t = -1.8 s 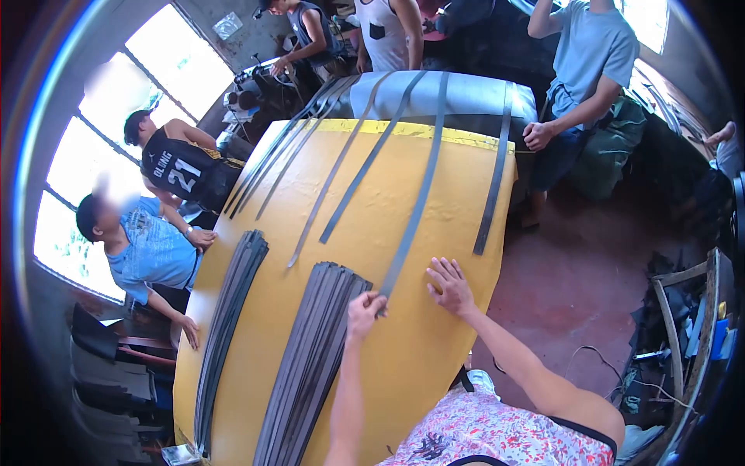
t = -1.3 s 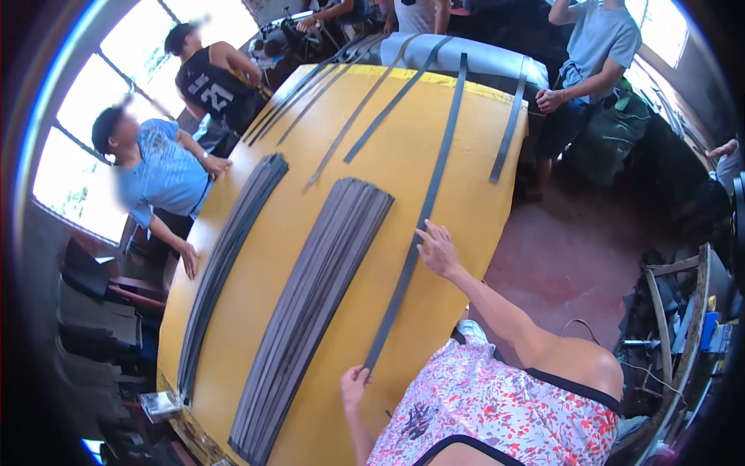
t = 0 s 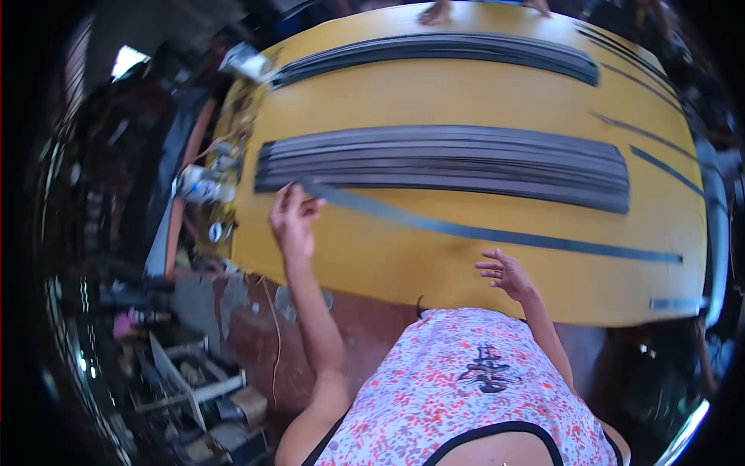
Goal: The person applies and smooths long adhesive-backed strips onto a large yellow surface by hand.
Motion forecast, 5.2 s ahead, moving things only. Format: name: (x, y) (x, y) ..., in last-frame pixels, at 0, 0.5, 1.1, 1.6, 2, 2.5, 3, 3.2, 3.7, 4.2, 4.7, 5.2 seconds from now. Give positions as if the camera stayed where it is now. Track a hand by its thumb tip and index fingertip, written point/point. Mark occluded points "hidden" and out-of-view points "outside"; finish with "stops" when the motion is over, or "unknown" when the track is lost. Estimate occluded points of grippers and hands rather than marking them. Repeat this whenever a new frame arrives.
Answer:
long black strip: (475, 233) (452, 222) (455, 225) (448, 243) (485, 262) (499, 270) (504, 271) (502, 272) (491, 269) (445, 262) (435, 258) (435, 260)
left hand: (293, 188)/(296, 184) (254, 244)/(253, 232) (239, 257)/(238, 235) (217, 249)/(213, 221) (206, 233)/(208, 220) (221, 201)/(222, 191) (214, 213)/(215, 205) (214, 220)/(214, 214) (220, 231)/(219, 227) (232, 230)/(230, 225) (237, 234)/(236, 228) (228, 241)/(225, 236)
right hand: (497, 249)/(484, 255) (498, 222)/(480, 225) (541, 213)/(524, 213) (571, 233)/(564, 217) (614, 264)/(613, 258) (621, 285)/(620, 280) (639, 288)/(640, 287) (638, 288)/(638, 287) (640, 287)/(640, 285) (647, 294)/(648, 287) (648, 287)/(648, 289) (656, 285)/(652, 286)

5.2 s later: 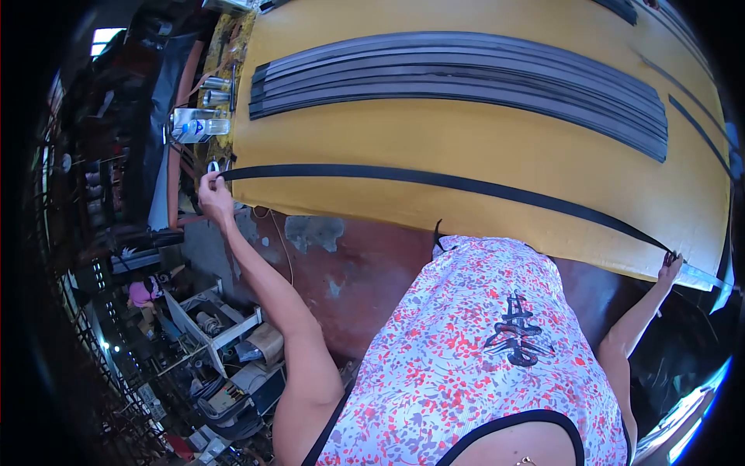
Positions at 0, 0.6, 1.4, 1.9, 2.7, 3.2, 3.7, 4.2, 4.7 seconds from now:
long black strip: (460, 183) (467, 193) (492, 202) (491, 203) (493, 198) stops
narrow gray strip: (691, 97) (691, 97) (691, 97) (691, 97) (691, 97) hidden hidden (735, 259) (629, 182)
left hand: (219, 178)/(216, 173) (219, 185)/(219, 182) (245, 184)/(243, 179) (269, 156)/(269, 149) (637, 42)/(623, 29) (661, 76)/(660, 75) (649, 175)/(652, 177) (630, 177)/(635, 138) (544, 165)/(538, 154)
right hand: (681, 252)/(676, 251) (691, 259)/(688, 255) (674, 248)/(674, 251) (669, 233)/(671, 232) (653, 177)/(656, 173) (653, 177)/(657, 173) (672, 190)/(693, 196) (663, 163)/(670, 144) unknown

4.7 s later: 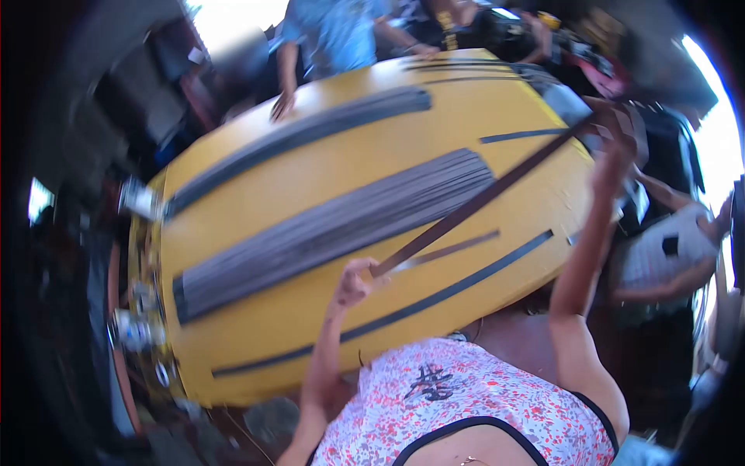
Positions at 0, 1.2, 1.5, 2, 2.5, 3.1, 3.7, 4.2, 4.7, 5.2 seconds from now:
long black strip: (396, 316) (396, 316) (396, 316) (396, 316) (396, 316) (396, 316) (396, 316) (396, 316) (330, 336) (327, 338)
narrow gray strip: (402, 255) (363, 355) (358, 353) (367, 345) (379, 339) (351, 336) (312, 357) (331, 353) (342, 346) (425, 308)
left hand: (388, 278)/(381, 273) (209, 389)/(207, 383) (203, 387)/(201, 381) (212, 386)/(207, 378) (319, 357)/(315, 349) (340, 325)/(341, 319) (379, 323)/(378, 311) (420, 324)/(421, 310) (433, 318)/(434, 307) (436, 308)/(437, 297)
right hand: (601, 128)/(598, 116) (550, 253)/(548, 250) (537, 261)/(537, 259) (533, 269)/(539, 264) (526, 273)/(534, 270) (463, 292)/(465, 289) (441, 315)/(441, 315) (444, 305)/(445, 305) (464, 293)/(464, 286) (463, 295)/(462, 288)

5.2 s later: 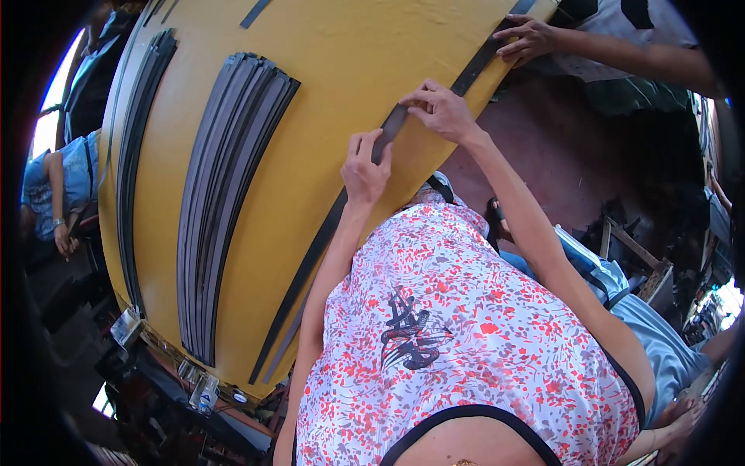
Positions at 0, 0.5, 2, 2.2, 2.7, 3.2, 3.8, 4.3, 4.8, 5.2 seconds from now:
right hand: (411, 109)/(404, 102) (413, 111)/(407, 104) (418, 110)/(412, 102) (419, 110)/(412, 103) (420, 109)/(412, 102) (420, 110)/(413, 102) (423, 113)/(420, 108) (425, 113)/(421, 108) (427, 135)/(416, 120) (426, 140)/(409, 120)

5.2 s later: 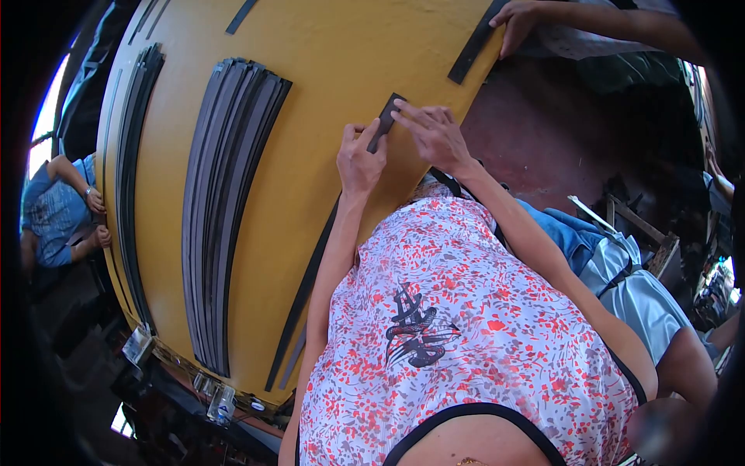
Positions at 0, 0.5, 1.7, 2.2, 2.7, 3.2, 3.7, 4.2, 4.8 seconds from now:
narrow gray strip: (375, 141) (375, 141) (376, 141) (343, 224) (339, 195) stops
left hand: (383, 137)/(376, 120) (383, 137)/(376, 120) (385, 137)/(377, 120) (369, 161)/(361, 143) (352, 189)/(343, 167) (355, 187)/(348, 165) stops
right hand: (416, 134)/(396, 115) (417, 135)/(395, 114) (409, 130)/(395, 113) (404, 121)/(394, 109) (402, 106)/(396, 99) (401, 105)/(389, 98) (397, 108)/(388, 100) (393, 112)/(385, 105) (392, 117)/(382, 110)

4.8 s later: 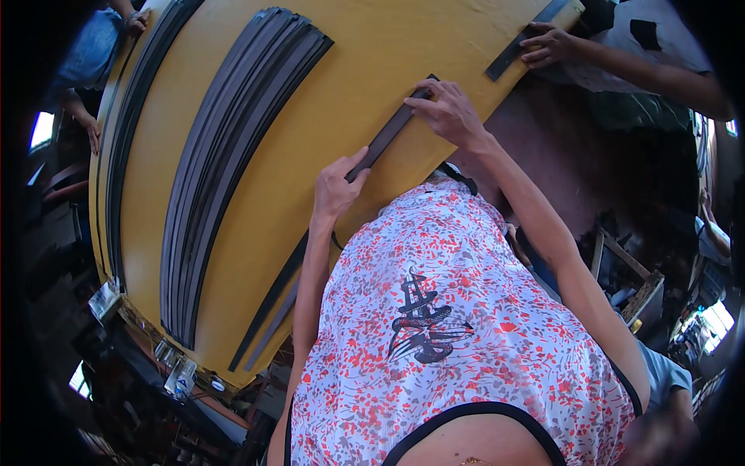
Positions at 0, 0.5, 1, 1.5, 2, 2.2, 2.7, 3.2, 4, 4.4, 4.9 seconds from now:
narrow gray strip: (353, 175) (353, 174) (352, 167) (350, 162) (353, 158) (362, 151) (371, 131) (380, 129) (330, 218) (340, 183) (344, 182)
left hand: (366, 172)/(363, 148) (366, 170)/(362, 147) (365, 164)/(362, 142) (364, 162)/(360, 140) (367, 156)/(364, 136) (375, 150)/(371, 129) (385, 131)/(381, 111) (395, 130)/(390, 108) (367, 168)/(361, 144) (356, 180)/(349, 158) (360, 178)/(354, 155)
right hand: (417, 111)/(409, 102) (404, 138)/(392, 121) (394, 152)/(380, 123) (392, 154)/(376, 125) (395, 149)/(379, 125) (406, 133)/(395, 106) (402, 90)/(430, 50) unknown

